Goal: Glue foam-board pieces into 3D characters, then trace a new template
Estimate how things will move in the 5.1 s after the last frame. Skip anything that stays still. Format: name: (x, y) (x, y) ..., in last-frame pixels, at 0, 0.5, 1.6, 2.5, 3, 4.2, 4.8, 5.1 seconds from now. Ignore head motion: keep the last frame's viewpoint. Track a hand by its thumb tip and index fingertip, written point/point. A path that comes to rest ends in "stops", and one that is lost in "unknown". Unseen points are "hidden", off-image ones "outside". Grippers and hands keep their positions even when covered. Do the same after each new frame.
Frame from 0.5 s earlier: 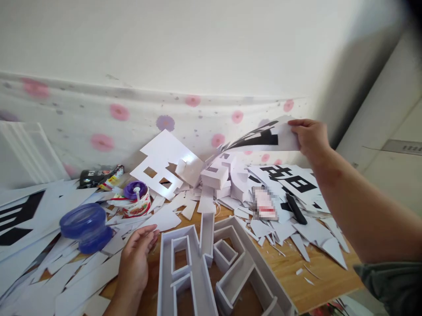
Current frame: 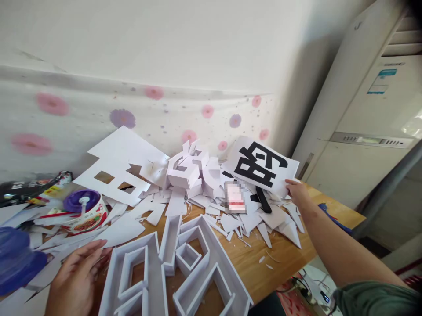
hollow 3D foam-board character: (168, 272) (168, 272) (168, 272) (168, 272) (168, 272) (187, 292) (185, 289) (183, 287)
paper template printed with black 的: (260, 165) hidden (268, 182) stops
flat white foam-board 的 cutout: hidden hidden (168, 230) (172, 205) (181, 291) (180, 282) (179, 279) (178, 278)
left hand: (107, 249)/(99, 243) (105, 248)/(100, 244) (110, 282)/(117, 258) outside outside outside outside/(106, 308) outside/(106, 308)

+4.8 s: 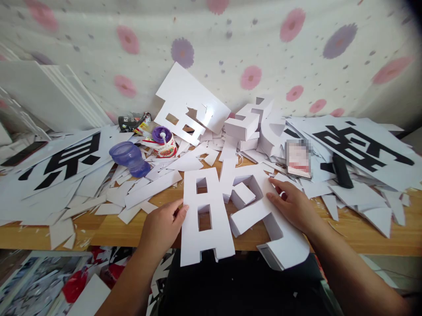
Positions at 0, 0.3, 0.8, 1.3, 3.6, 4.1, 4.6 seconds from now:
flat white foam-board 的 cutout: (232, 205) (231, 204) (230, 203) (234, 200) (234, 207) (233, 207) (62, 180)
blue hot glue gun: outside outside outside outside hidden hidden (343, 175)
left hand: (185, 205)/(184, 201) (185, 205)/(184, 201) (186, 205)/(185, 201) (211, 210)/(210, 194) (221, 260)/(222, 223) (224, 264)/(224, 229) (117, 256)/(151, 221)
right hand: (269, 191)/(268, 180) (268, 191)/(267, 179) (269, 192)/(267, 180) (318, 191)/(311, 184) unknown

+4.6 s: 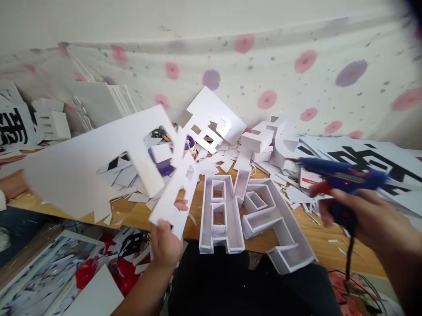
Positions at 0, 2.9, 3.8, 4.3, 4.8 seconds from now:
flat white foam-board 的 cutout: (135, 162) (139, 170) stops
blue hot glue gun: (344, 181) (249, 187) (252, 192) (237, 189) (236, 189)
left hand: (161, 221)/(181, 205) (169, 211)/(179, 210) stops
right hand: (324, 190)/(314, 193) (245, 197)/(250, 200) (248, 203)/(251, 206) (233, 200)/(232, 201) (232, 200)/(234, 204)

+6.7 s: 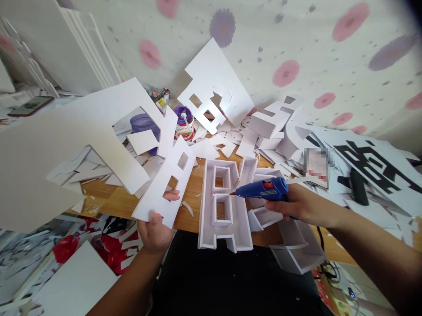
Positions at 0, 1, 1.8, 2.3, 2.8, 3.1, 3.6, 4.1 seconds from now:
blue hot glue gun: (265, 190) (275, 217) (265, 219) (258, 218) (263, 220) (287, 236) (282, 237) (288, 233)
right hand: (262, 204)/(256, 204) (277, 240)/(265, 232) (267, 243)/(248, 224) (255, 239)/(239, 219) (262, 243)/(245, 226) (286, 260)/(266, 247) (282, 261)/(261, 248) (287, 259)/(268, 244)

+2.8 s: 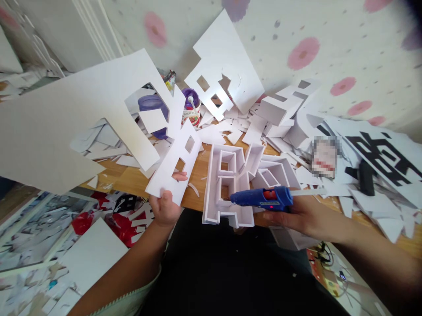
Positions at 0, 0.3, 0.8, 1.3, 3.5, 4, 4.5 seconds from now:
blue hot glue gun: (267, 198) (289, 213) (284, 214) (290, 211) (301, 228) (293, 227) (311, 228)
right hand: (265, 217)/(248, 205) (286, 233)/(268, 223) (283, 233)/(263, 224) (288, 232)/(269, 221) (298, 247)/(282, 234) (291, 247)/(282, 240) (309, 247)/(299, 242)

